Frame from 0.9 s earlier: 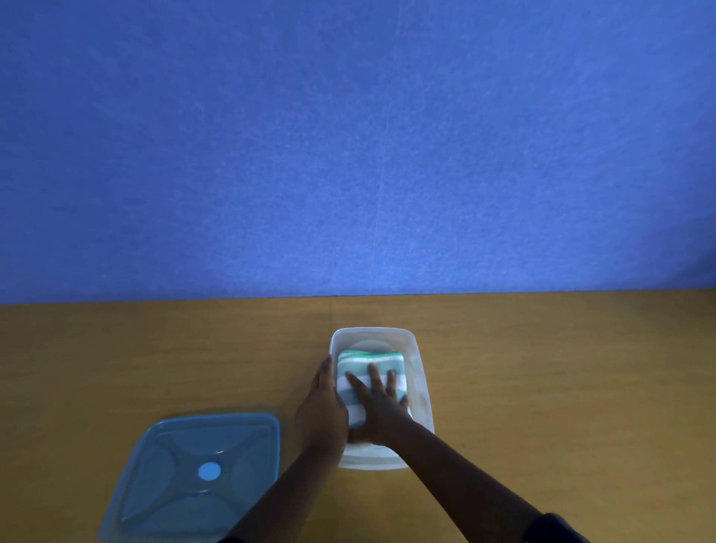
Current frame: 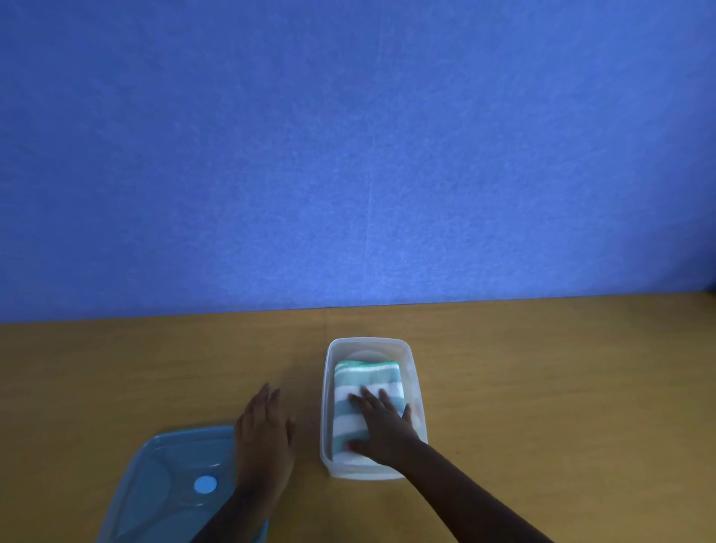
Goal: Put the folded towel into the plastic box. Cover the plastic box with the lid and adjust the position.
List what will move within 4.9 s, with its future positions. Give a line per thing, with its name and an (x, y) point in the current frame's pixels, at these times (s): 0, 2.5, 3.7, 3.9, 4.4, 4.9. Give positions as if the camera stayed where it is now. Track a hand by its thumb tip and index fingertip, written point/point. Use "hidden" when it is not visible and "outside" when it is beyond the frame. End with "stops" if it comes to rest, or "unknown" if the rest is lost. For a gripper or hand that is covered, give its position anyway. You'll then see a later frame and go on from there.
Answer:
translucent blue plastic lid: (196, 489) (400, 320) (378, 377) (374, 377) (376, 384) (374, 390)
left hand: (286, 423)/(275, 404) (396, 404)/(405, 381) (328, 377)/(325, 346) (327, 377)/(327, 344) (328, 383)/(332, 350) (326, 388)/(330, 354)
right hand: (343, 441)/(351, 389) (393, 347)/(365, 355) (409, 356)/(415, 336) (401, 353)/(408, 342) (407, 366)/(400, 360) (408, 373)/(401, 364)

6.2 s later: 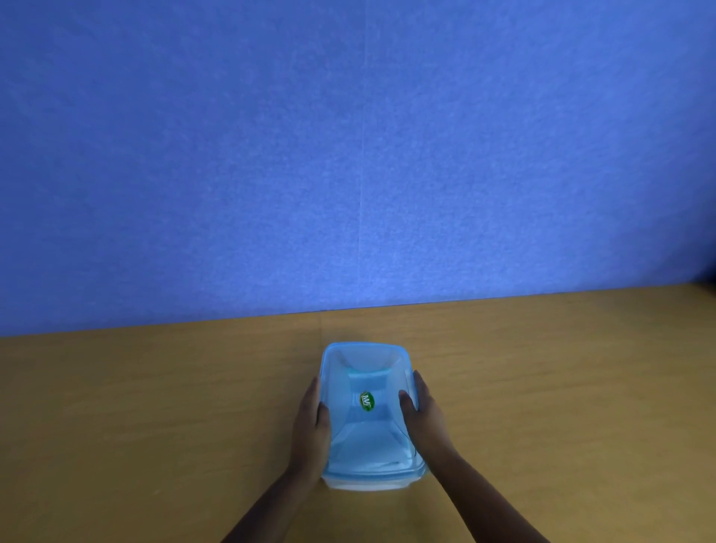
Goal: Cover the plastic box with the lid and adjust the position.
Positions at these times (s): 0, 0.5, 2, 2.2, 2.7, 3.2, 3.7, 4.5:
translucent blue plastic lid: (368, 406) (368, 410) (364, 434) (364, 434) (363, 435) (364, 435) (364, 435) (362, 417)
clear plastic box: (369, 420) (366, 420) (359, 430) (359, 428) (361, 427) stops
folded green and white striped towel: (369, 422) (369, 423) (366, 448) (365, 448) (364, 448) (365, 448) (365, 447) (363, 430)
left hand: (321, 404)/(317, 374) (321, 408)/(314, 378) (319, 368)/(309, 385) (320, 367)/(311, 385) (318, 366)/(313, 383) (319, 367)/(313, 385) (317, 367)/(305, 388) (317, 405)/(306, 424)
right hand: (403, 390)/(415, 368) (402, 391)/(415, 369) (392, 366)/(401, 392) (392, 366)/(400, 395) (393, 366)/(400, 390) (382, 344)/(384, 372) (384, 357)/(396, 381) (396, 369)/(403, 400)

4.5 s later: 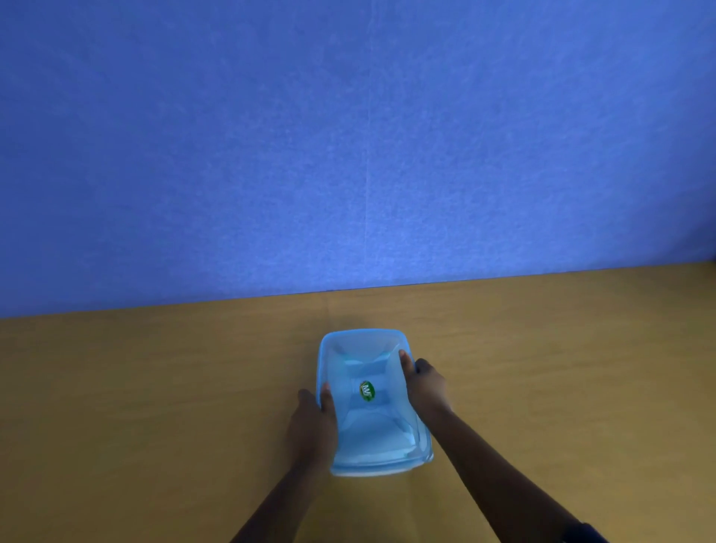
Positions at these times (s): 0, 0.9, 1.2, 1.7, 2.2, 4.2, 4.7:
translucent blue plastic lid: (369, 396) (369, 385) (369, 382) (368, 381) (369, 395) (358, 416) (303, 354)
clear plastic box: (370, 405) (371, 394) (369, 391) (370, 390) (370, 403) (360, 422) (306, 368)
folded green and white striped towel: (370, 410) (371, 399) (370, 395) (370, 393) (371, 407) (361, 429) (307, 371)
left hand: (324, 385)/(314, 403) (320, 372)/(314, 391) (324, 372)/(316, 394) (322, 387)/(314, 404) (330, 378)/(311, 351) (331, 452)/(316, 453) (273, 391)/(278, 390)
right hand: (403, 349)/(411, 380) (405, 370)/(412, 401) (404, 365)/(411, 396) (404, 365)/(408, 394) (403, 376)/(407, 402) (384, 433)/(409, 428) (338, 381)/(339, 364)

